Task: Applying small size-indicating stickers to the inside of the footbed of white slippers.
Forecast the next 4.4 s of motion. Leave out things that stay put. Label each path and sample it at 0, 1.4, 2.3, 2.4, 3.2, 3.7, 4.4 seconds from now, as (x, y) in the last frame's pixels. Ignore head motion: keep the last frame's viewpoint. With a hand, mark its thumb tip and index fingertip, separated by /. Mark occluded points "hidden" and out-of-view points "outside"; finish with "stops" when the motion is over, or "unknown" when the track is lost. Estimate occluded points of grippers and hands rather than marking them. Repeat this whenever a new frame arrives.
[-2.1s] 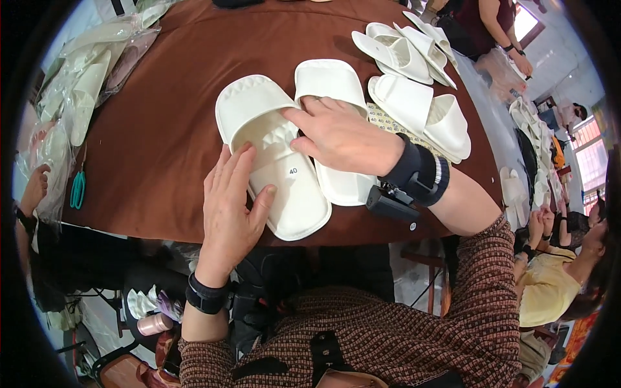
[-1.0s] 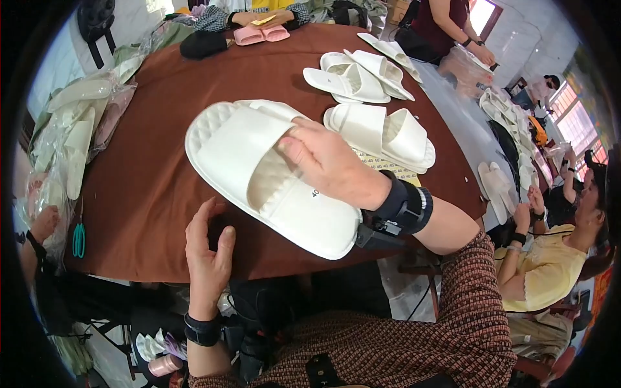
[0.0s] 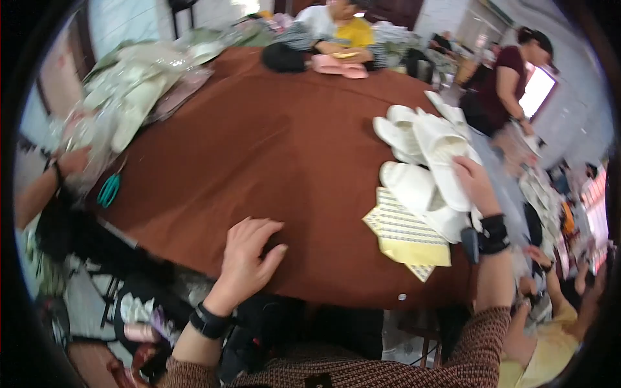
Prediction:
pair of white slippers, size 40: (444, 160) (448, 146) (474, 171) (474, 171) hidden hidden hidden
white slipper: (406, 120) (406, 120) (410, 121) (412, 122) (415, 137) (419, 137) (428, 138)
white slipper: (400, 139) (400, 139) (401, 144) (403, 144) (453, 168) (458, 155) (456, 153)
left hand: (281, 249)/(278, 227) (272, 250)/(275, 235) (269, 252)/(271, 239) (269, 252)/(271, 239) (273, 251)/(275, 238) (284, 255)/(284, 240) (284, 255)/(283, 239)
right hand: (458, 168)/(457, 160) (451, 181)/(450, 159) (417, 156)/(411, 149) (417, 155)/(413, 151) (455, 162)/(450, 158) (413, 159)/(403, 151) (422, 162)/(417, 158)

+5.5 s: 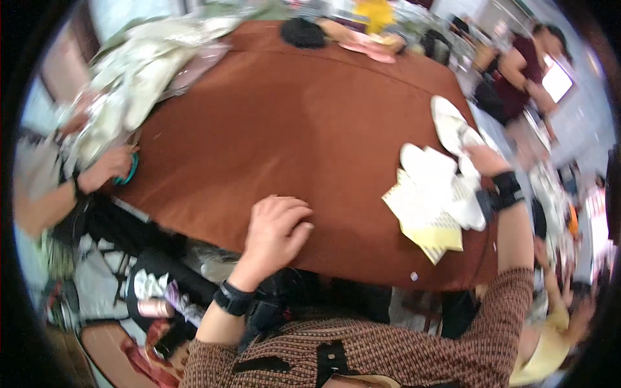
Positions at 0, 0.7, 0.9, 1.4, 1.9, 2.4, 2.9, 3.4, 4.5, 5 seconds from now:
white slipper, size 38: (462, 202) (462, 202) (464, 205) (454, 200) (447, 203) (455, 202) (474, 175) (417, 182) (406, 152) (405, 154)
left hand: (306, 225)/(307, 212) (289, 225)/(293, 214) (289, 225)/(294, 214) unknown
right hand: (467, 154)/(461, 151) (480, 190)/(478, 179) (477, 198)/(477, 186) (459, 191)/(459, 173) (454, 200)/(456, 190) (464, 207)/(470, 199) (493, 198)/(500, 193) (456, 195)/(453, 180) (396, 185)/(403, 167) (398, 182)/(403, 170)

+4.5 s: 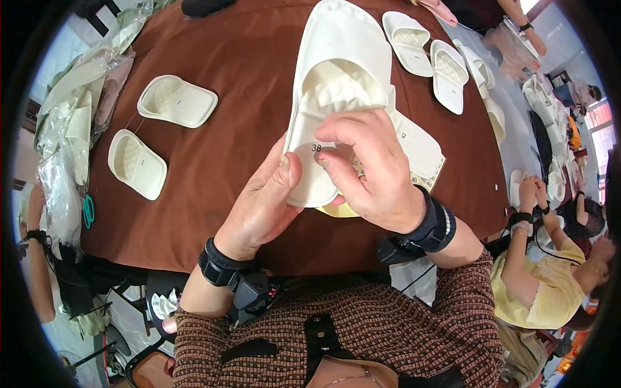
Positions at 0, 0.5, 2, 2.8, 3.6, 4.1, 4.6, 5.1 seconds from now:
white slipper, size 38: (335, 102) (335, 105) (324, 108) stops
left hand: (286, 151)/(318, 120) (293, 156)/(312, 119) (280, 148)/(310, 118) (279, 146)/(308, 118) (277, 144)/(312, 119) (274, 144)/(309, 119) stops
right hand: (327, 157)/(321, 135) (328, 152)/(325, 138) (343, 150)/(340, 133) (341, 145)/(343, 132) (333, 148)/(343, 128) (333, 152)/(338, 127) (335, 144)/(342, 124) (333, 145)/(340, 125)

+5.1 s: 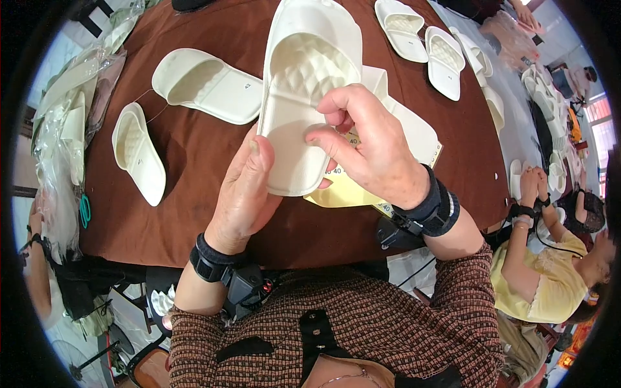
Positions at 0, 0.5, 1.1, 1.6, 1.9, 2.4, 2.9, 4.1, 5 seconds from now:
white slipper, size 38: (307, 95) (307, 95) (308, 96) (312, 99) (331, 112) (338, 120) (462, 86) (435, 137) (413, 112)
right hand: (320, 132)/(326, 110) (321, 130)/(326, 110) (337, 115)/(339, 92) (364, 93)/(370, 66) (386, 62)/(396, 36) (382, 67)/(378, 52) (517, 102)/(513, 99) (470, 154)/(475, 138) (430, 122)/(434, 112)

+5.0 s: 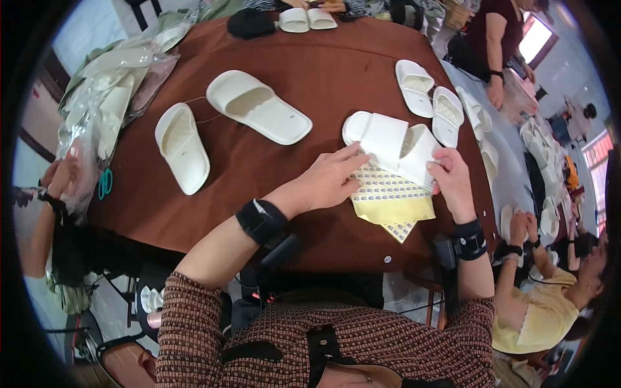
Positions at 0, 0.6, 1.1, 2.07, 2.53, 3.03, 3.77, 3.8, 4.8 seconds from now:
yellow size sticker sheet: (390, 194) (385, 186) (397, 177) (383, 192) (385, 194) (387, 196) (377, 244) stops
pair of white slippers, size 42: (221, 126) (221, 123) (219, 124) (209, 130) (223, 155) (273, 194) (276, 200) stops
left hand: (352, 180)/(365, 154) (232, 113)/(220, 106) (225, 104)/(208, 110) (205, 113)/(197, 112) (207, 122)/(205, 124) (269, 157)/(271, 150) (307, 241)/(294, 211) stops
right hand: (429, 164)/(433, 157) (438, 183)/(436, 174) (432, 189)/(430, 182) (401, 228)/(398, 217) (401, 218)/(399, 212) (401, 211)/(397, 203) (381, 218)/(378, 203) (368, 224)/(364, 208) (331, 230)/(326, 211)

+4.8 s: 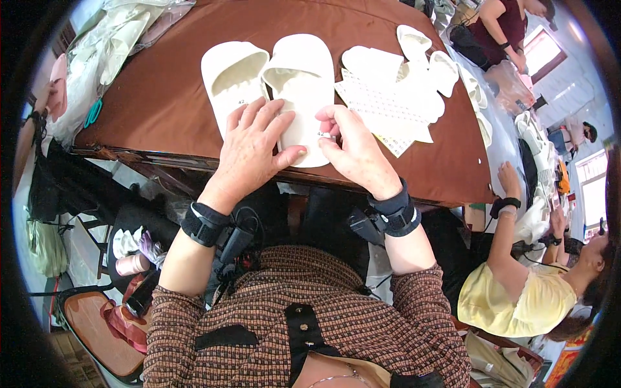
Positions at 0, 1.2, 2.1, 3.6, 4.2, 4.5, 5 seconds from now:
left hand: (298, 149)/(289, 114) (298, 150)/(286, 111) (301, 150)/(289, 113) (295, 144)/(292, 119) (291, 141)/(295, 113) (295, 142)/(295, 116) (277, 137)/(281, 105)
right hand: (324, 140)/(321, 117) (322, 120)/(315, 107) (300, 107)/(294, 99) stops

